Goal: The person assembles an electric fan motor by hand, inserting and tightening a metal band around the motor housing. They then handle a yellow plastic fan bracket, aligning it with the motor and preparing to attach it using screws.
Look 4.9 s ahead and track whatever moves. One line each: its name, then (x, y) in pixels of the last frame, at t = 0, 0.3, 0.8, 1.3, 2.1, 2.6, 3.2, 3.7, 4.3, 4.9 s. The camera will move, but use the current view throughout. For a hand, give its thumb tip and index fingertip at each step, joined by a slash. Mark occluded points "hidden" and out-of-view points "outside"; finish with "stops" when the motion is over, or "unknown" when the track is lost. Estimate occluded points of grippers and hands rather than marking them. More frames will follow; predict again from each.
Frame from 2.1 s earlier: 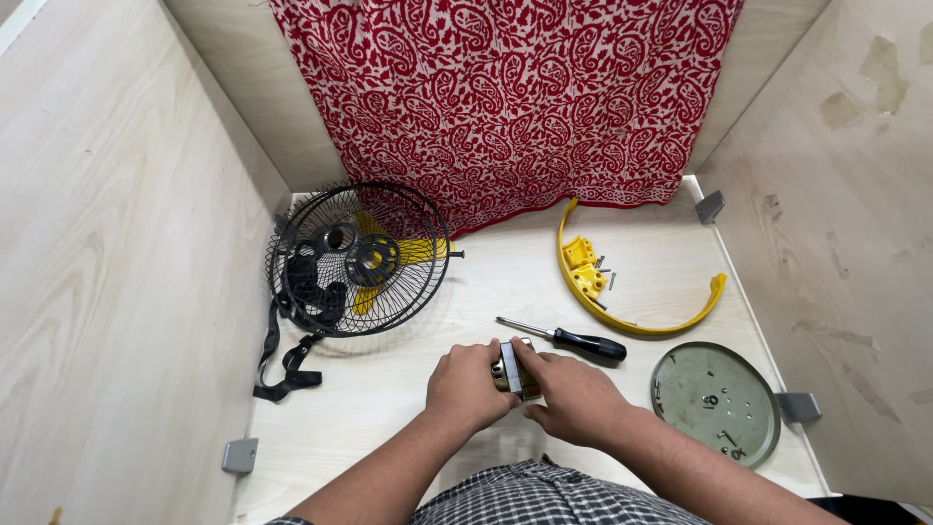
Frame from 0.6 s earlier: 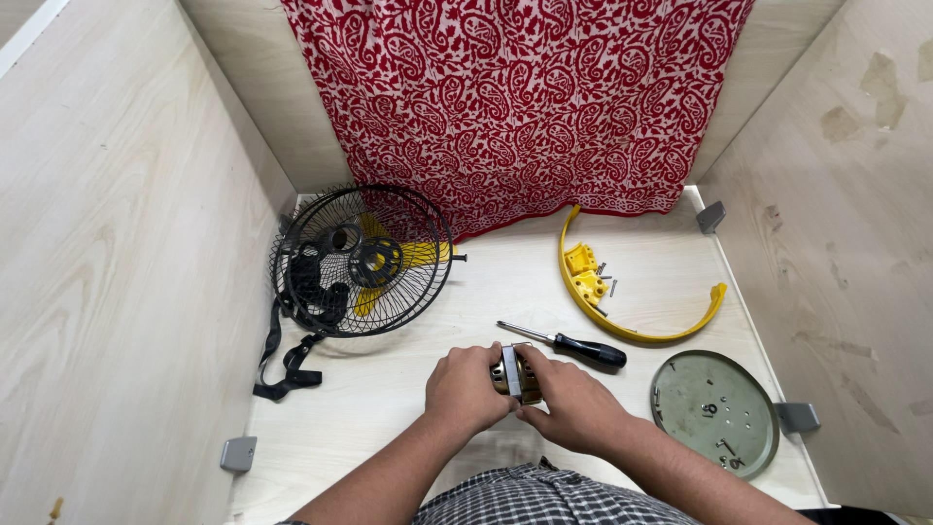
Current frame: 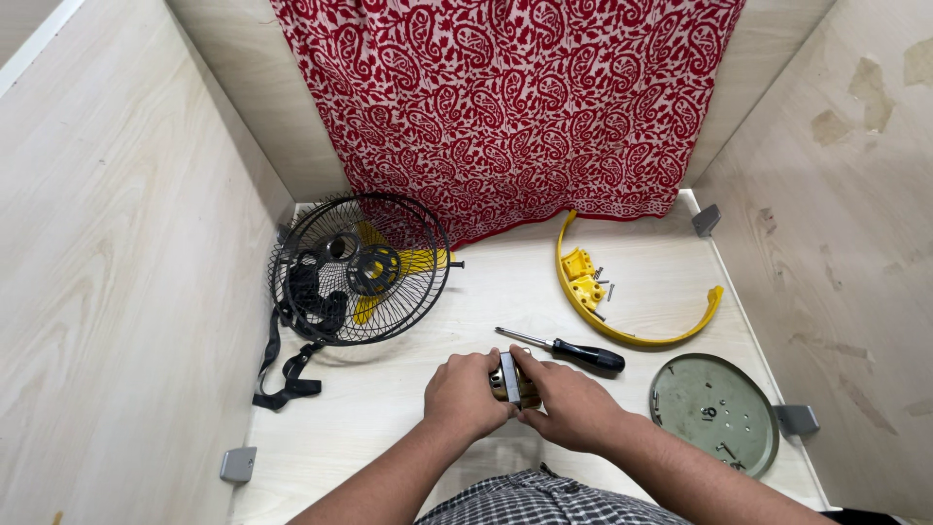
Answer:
right hand: (519, 418)/(514, 346) (519, 420)/(514, 341) (524, 417)/(517, 355) (519, 420)/(511, 341) (525, 425)/(515, 347) (521, 422)/(514, 342) (520, 424)/(516, 350) (523, 429)/(519, 342) (618, 385)/(619, 365) (649, 402)/(642, 393)

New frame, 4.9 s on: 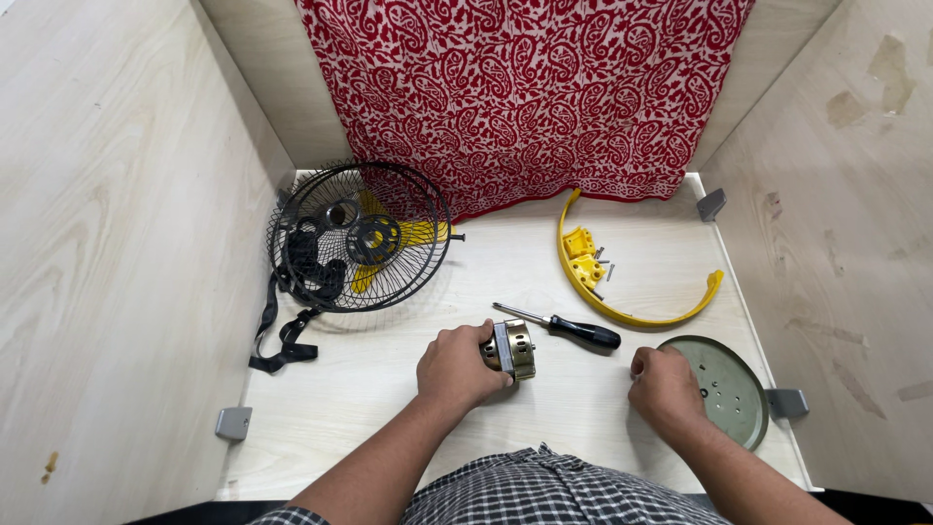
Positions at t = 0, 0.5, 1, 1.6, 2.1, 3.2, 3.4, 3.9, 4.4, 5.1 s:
left hand: (509, 387)/(488, 336) (509, 392)/(491, 337) (510, 393)/(491, 334) (510, 393)/(488, 338) (516, 386)/(492, 340) (512, 388)/(492, 340) (511, 388)/(491, 342) (510, 390)/(492, 344) (508, 390)/(491, 340) (514, 400)/(490, 361)
right hand: (643, 381)/(636, 373) (644, 384)/(638, 382) (636, 383)/(632, 382) (600, 358)/(605, 353) (512, 389)/(511, 343) (518, 376)/(509, 323) stops

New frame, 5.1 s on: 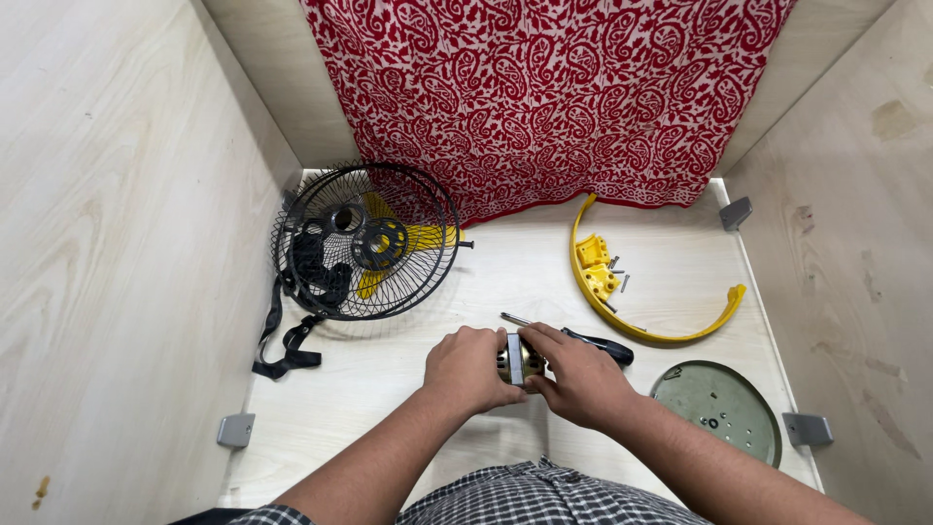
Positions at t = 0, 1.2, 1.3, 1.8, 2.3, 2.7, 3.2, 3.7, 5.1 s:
metal fan motor: (516, 359) (515, 356) (513, 355) (505, 342) (504, 341) (500, 333) (500, 329) stops
left hand: (524, 406)/(499, 364) (519, 395)/(503, 357) (518, 393)/(501, 349) (511, 381)/(489, 329) (511, 382)/(490, 316) (502, 374)/(491, 306) (504, 372)/(491, 298) (506, 365)/(489, 293) (505, 362)/(484, 293)
right hand: (529, 385)/(520, 326) (530, 379)/(522, 329) (530, 379)/(523, 324) (517, 367)/(508, 310) (515, 364)/(510, 308) (514, 360)/(507, 310) (516, 352)/(509, 301) (516, 347)/(510, 296) (514, 345)/(503, 294)

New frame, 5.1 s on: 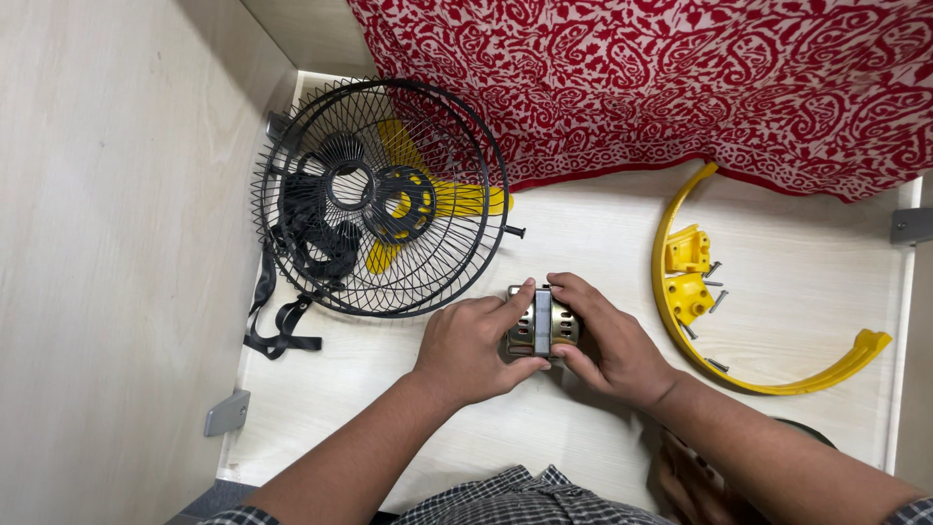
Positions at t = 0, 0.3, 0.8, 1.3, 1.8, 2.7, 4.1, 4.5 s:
left hand: (542, 370)/(532, 282) (543, 371)/(530, 283) (541, 367)/(532, 279) (554, 355)/(529, 268) (542, 360)/(525, 275) (541, 359)/(527, 279) (550, 352)/(533, 270) (551, 353)/(529, 272)
right hand: (556, 350)/(556, 290) (554, 350)/(553, 290) (554, 347)/(554, 288) (547, 336)/(553, 280) (591, 322)/(602, 293) (578, 290)/(580, 286) (556, 318)/(556, 285) (555, 306)/(551, 273)

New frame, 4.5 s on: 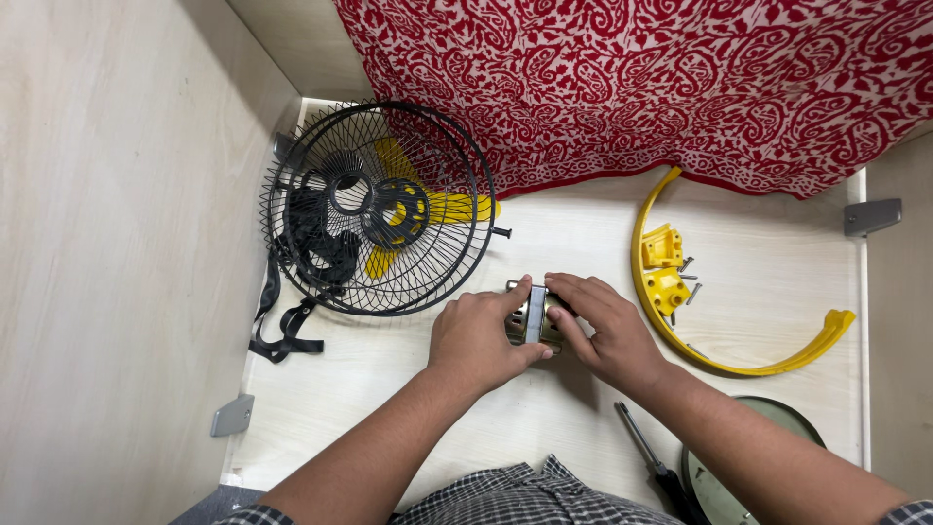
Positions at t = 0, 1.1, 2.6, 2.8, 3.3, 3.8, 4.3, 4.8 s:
metal fan motor: (535, 316) (539, 312) (534, 313) (535, 313) (539, 312) (541, 348) (540, 365) (545, 374)
left hand: (551, 360)/(526, 283) (545, 354)/(528, 280) (548, 355)/(530, 284) (546, 356)/(529, 288) (547, 358)/(535, 281) (554, 397)/(532, 314) (553, 417)/(528, 329) (549, 431)/(532, 335)
right hand: (553, 315)/(548, 283) (691, 416)/(671, 408) (556, 308)/(547, 288) (554, 305)/(547, 288) (556, 291)/(556, 284) (554, 366)/(556, 325) (554, 398)/(549, 343) (555, 397)/(555, 339)

